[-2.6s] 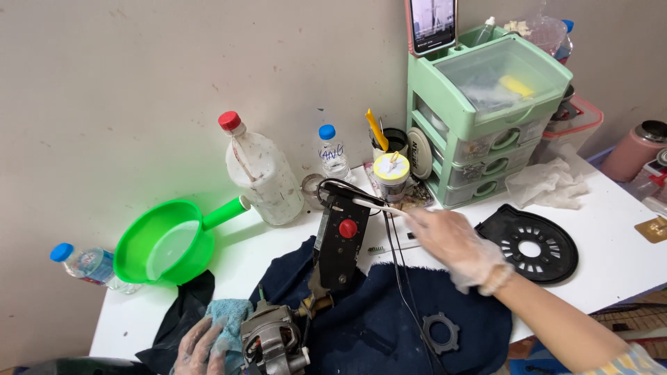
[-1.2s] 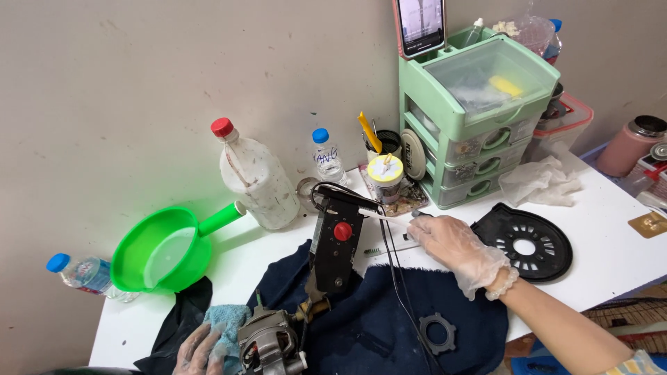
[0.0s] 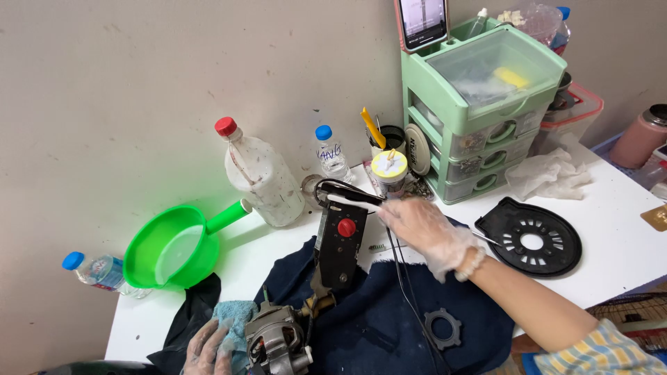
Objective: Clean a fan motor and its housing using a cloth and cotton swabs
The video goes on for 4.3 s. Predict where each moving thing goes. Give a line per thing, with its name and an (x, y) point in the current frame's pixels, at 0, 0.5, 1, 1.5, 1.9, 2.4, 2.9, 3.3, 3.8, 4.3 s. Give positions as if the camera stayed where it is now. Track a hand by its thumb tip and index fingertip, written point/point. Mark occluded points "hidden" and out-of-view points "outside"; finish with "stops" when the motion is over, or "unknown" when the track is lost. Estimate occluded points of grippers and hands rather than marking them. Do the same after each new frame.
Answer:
white toothbrush: (370, 207) (366, 209) (364, 242) (371, 230) (383, 220) (392, 228) (398, 247) (397, 221) (386, 210) (374, 207)
right hand: (380, 216)/(388, 227) (376, 211)/(385, 226) (369, 246)/(389, 266) (377, 238)/(386, 249) (390, 221)/(402, 242) (400, 233)/(406, 248) (409, 252)/(421, 264) (410, 228)/(410, 232) (397, 218)/(402, 225) (384, 212)/(388, 208)

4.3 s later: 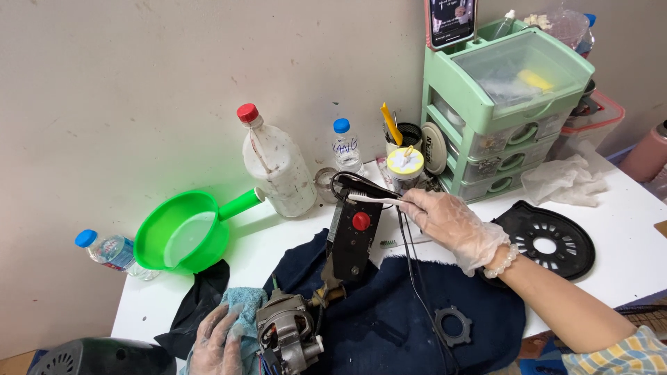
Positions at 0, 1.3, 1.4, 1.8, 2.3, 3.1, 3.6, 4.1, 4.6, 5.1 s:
white toothbrush: (390, 202) (384, 203) (382, 208) (397, 199) (383, 212) (394, 211) (380, 204) (381, 202) (378, 207) (376, 211)
left hand: (233, 331)/(235, 309) (236, 332)/(238, 309) (236, 334)/(238, 309) (238, 333)/(241, 310) (238, 331)/(241, 309) (241, 321)/(243, 304) (242, 321)/(244, 303) (243, 321)/(244, 302) (242, 323)/(243, 303) (240, 326)/(242, 303)
right hand: (400, 208)/(403, 204) (388, 207)/(383, 202) (384, 213)/(381, 205) (400, 205)/(397, 195) (387, 218)/(384, 211) (400, 212)/(397, 208) (389, 209)/(386, 201) (388, 209)/(384, 201) (386, 214)/(383, 209) (384, 220)/(380, 209)

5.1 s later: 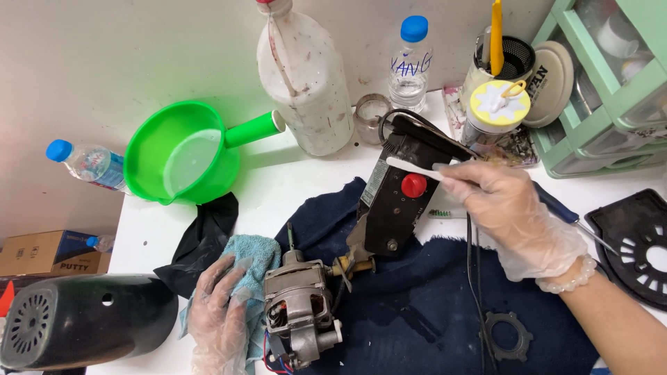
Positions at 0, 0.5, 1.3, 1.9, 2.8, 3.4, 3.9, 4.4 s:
white toothbrush: (436, 175) (439, 172) (444, 167) (434, 179) (441, 160) (344, 208) (200, 157) (170, 152)
left hand: (238, 296)/(243, 264) (241, 291)/(244, 266) (216, 317)/(219, 280) (259, 329)/(257, 288) (253, 338)/(253, 293) (262, 360)/(250, 300) (244, 369)/(234, 300) (230, 373)/(227, 303)
right hand: (446, 191)/(443, 174) (454, 186)/(448, 173) (456, 184)/(449, 166) (447, 191)/(440, 170) (453, 176)/(445, 152) (360, 224)/(348, 203) (204, 153)/(213, 150) (179, 149)/(190, 155)

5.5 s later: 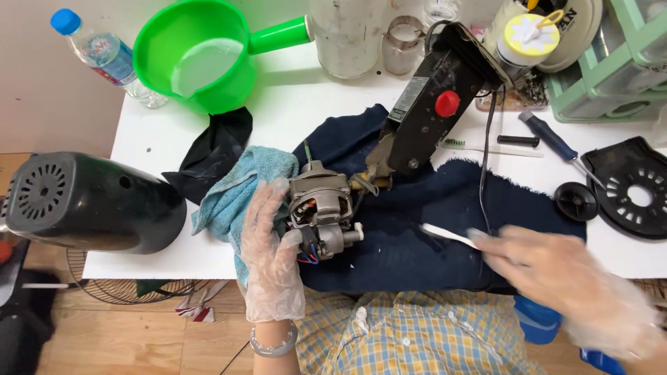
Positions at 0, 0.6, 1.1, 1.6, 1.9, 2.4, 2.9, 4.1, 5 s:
white toothbrush: (469, 242) (507, 234) (494, 85) (487, 78) (465, 99) (475, 92) (497, 80) (480, 96) (467, 95)
left hand: (293, 233)/(283, 189) (301, 230)/(289, 186) (305, 231)/(291, 185) (304, 226)/(294, 185) (302, 230)/(292, 186) (303, 227)/(293, 185) (271, 206)/(273, 189) (283, 216)/(286, 194) (282, 218)/(285, 193)
right hand: (493, 257)/(470, 235) (537, 246)/(515, 219) (506, 103)/(504, 91) (497, 94)/(491, 88) (478, 118)/(472, 101) (494, 109)/(479, 93) (506, 99)/(506, 80) (494, 118)/(479, 103) (482, 115)/(474, 100)

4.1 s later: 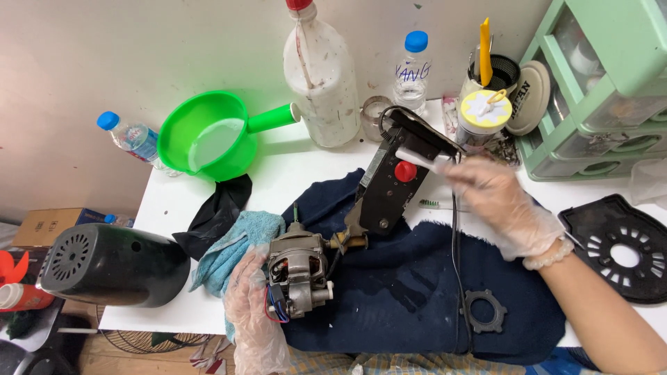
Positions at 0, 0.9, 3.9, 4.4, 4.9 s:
white toothbrush: (435, 167) (425, 165) (456, 159) (465, 160) (456, 160)
right hand: (449, 186)/(435, 172) (440, 183)/(431, 169) (459, 176)/(458, 164) (469, 175)/(467, 167) (459, 179)/(463, 172)

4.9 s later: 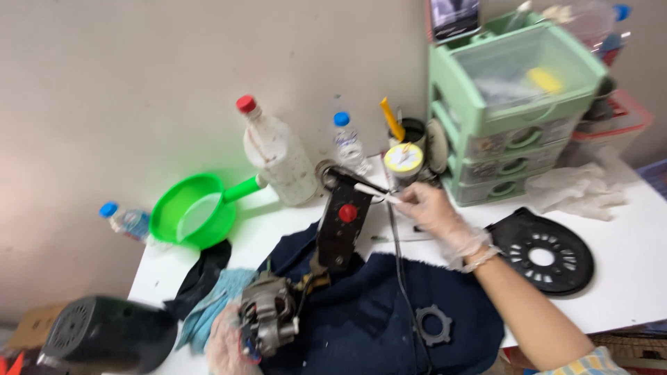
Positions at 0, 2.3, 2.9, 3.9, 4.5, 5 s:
white toothbrush: (389, 198) (368, 208) (379, 197) (363, 258) (371, 285) (378, 274)
light blue cloth: (216, 304) (216, 304) (216, 304) (216, 304) (287, 202) (332, 196)
left hand: (227, 331)/(236, 309) (230, 324)/(237, 304) (228, 326)/(233, 308) (240, 305)/(233, 301) (276, 198)/(269, 187) (369, 203)/(317, 170)
right hand: (394, 213)/(397, 207) (375, 216)/(378, 213) (387, 216)/(386, 207) (378, 257)/(372, 253) (370, 260)/(365, 257) (386, 211)/(385, 179)

